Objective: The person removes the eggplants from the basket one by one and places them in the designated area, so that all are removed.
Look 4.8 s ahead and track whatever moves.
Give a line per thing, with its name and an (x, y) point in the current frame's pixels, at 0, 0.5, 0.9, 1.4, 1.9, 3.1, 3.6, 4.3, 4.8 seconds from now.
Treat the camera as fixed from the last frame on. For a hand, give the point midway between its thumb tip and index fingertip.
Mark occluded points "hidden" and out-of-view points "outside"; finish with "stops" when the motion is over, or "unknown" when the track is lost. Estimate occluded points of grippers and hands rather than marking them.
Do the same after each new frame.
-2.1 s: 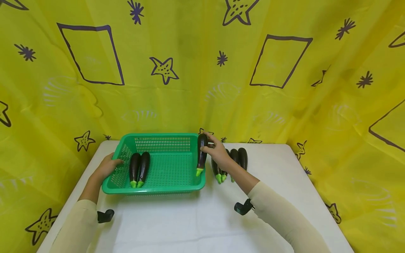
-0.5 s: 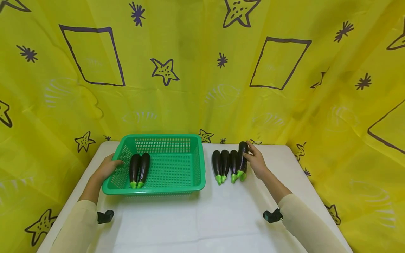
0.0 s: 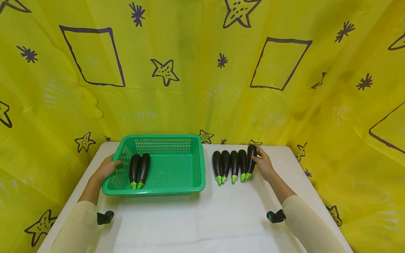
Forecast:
right hand: (258, 151) (259, 154) (258, 155) (259, 154) (258, 152) (233, 151) (220, 147) (189, 146) (182, 146)

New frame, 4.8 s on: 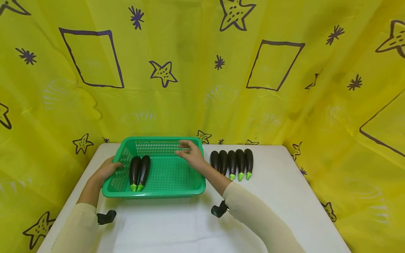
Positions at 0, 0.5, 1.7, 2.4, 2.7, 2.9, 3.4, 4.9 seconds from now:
right hand: (181, 147) (174, 148) (159, 149) (150, 158) (149, 161) (149, 163) stops

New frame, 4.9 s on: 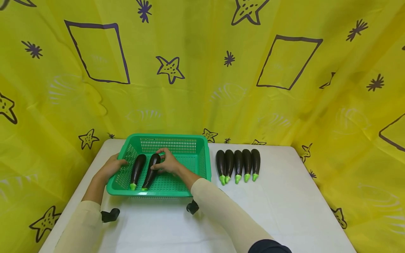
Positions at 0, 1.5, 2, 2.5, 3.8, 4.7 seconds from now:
dark purple eggplant: (152, 171) (171, 167) (182, 162) (189, 163) (230, 172) (259, 177)
right hand: (156, 161) (173, 153) (186, 147) (193, 148) (236, 160) (266, 166)

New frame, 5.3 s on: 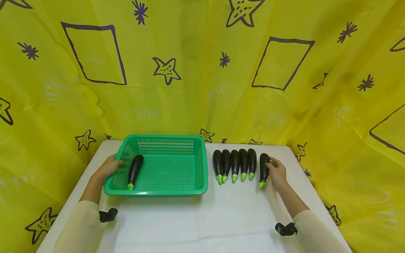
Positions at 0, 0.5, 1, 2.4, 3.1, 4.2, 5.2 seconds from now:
right hand: (272, 161) (270, 158) (267, 156) (262, 151) (239, 153) (201, 153) (176, 153)

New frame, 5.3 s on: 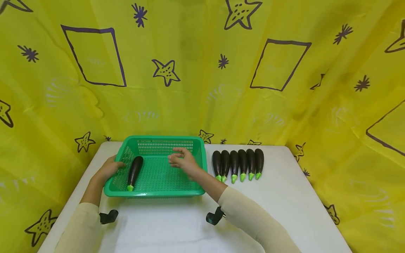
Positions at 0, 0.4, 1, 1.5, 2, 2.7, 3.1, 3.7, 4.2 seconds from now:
right hand: (174, 153) (166, 153) (158, 155) (151, 156) (145, 157) (142, 164) (141, 165) (139, 165) (141, 162)

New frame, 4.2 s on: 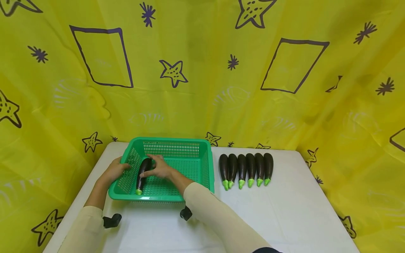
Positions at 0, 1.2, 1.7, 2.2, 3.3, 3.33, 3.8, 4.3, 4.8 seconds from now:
dark purple eggplant: (143, 175) (146, 174) (149, 173) (158, 173) (183, 165) (184, 165) (195, 163) (215, 163) (235, 165)
right hand: (147, 165) (149, 163) (151, 160) (160, 161) (186, 150) (187, 150) (199, 149) (220, 149) (241, 153)

